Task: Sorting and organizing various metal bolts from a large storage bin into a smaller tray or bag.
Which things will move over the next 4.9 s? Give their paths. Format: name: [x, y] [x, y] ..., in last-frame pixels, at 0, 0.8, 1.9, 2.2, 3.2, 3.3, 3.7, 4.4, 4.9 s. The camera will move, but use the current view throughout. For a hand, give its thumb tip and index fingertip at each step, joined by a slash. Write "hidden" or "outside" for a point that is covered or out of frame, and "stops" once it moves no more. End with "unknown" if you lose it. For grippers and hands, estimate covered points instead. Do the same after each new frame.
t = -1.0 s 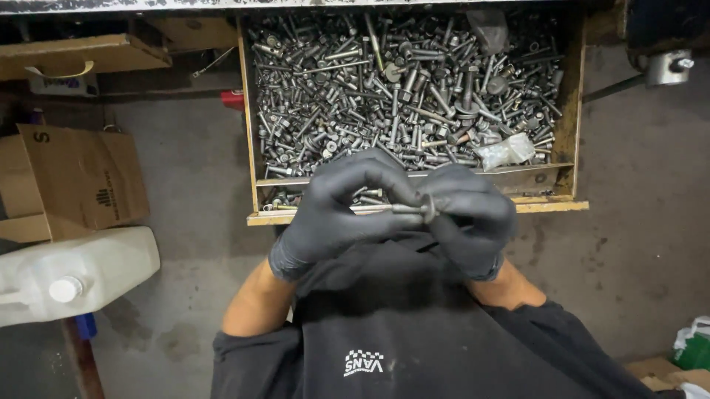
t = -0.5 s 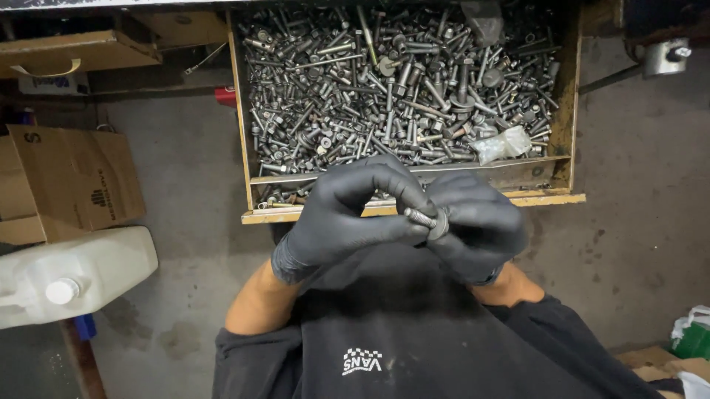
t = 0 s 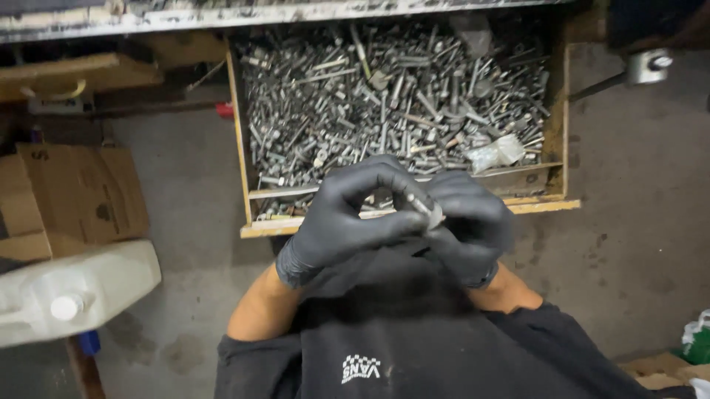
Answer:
short silver bolt: hidden hidden [404, 131] [406, 159] hidden hidden hidden hidden hidden
long dark bolt: hidden hidden hidden hidden hidden hidden [412, 163] [348, 73] hidden
left hand: [433, 215]/[427, 198] [458, 55]/[452, 45] [399, 140]/[401, 127] [406, 169]/[409, 150] [384, 164]/[388, 152] [399, 154]/[400, 143] [413, 166]/[414, 148] [364, 89]/[356, 46] outside
right hand: [419, 218]/[422, 210] [527, 96]/[513, 85] [419, 145]/[428, 112] [411, 168]/[419, 147] [420, 170]/[417, 160] [422, 166]/[415, 148] [425, 178]/[411, 180] [422, 165]/[413, 178] [431, 144]/[418, 156]

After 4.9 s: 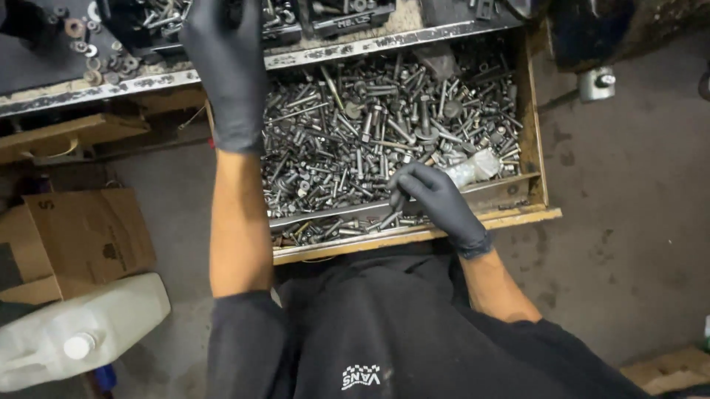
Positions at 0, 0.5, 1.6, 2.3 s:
silver flange bolt: hidden hidden [386, 183] [404, 221]
left hand: outside/[245, 23] [328, 7]/[330, 14] [391, 205]/[385, 158] [399, 231]/[394, 214]
right hand: [402, 178]/[392, 190] [397, 185]/[388, 191] [391, 203]/[395, 170] [427, 216]/[421, 204]

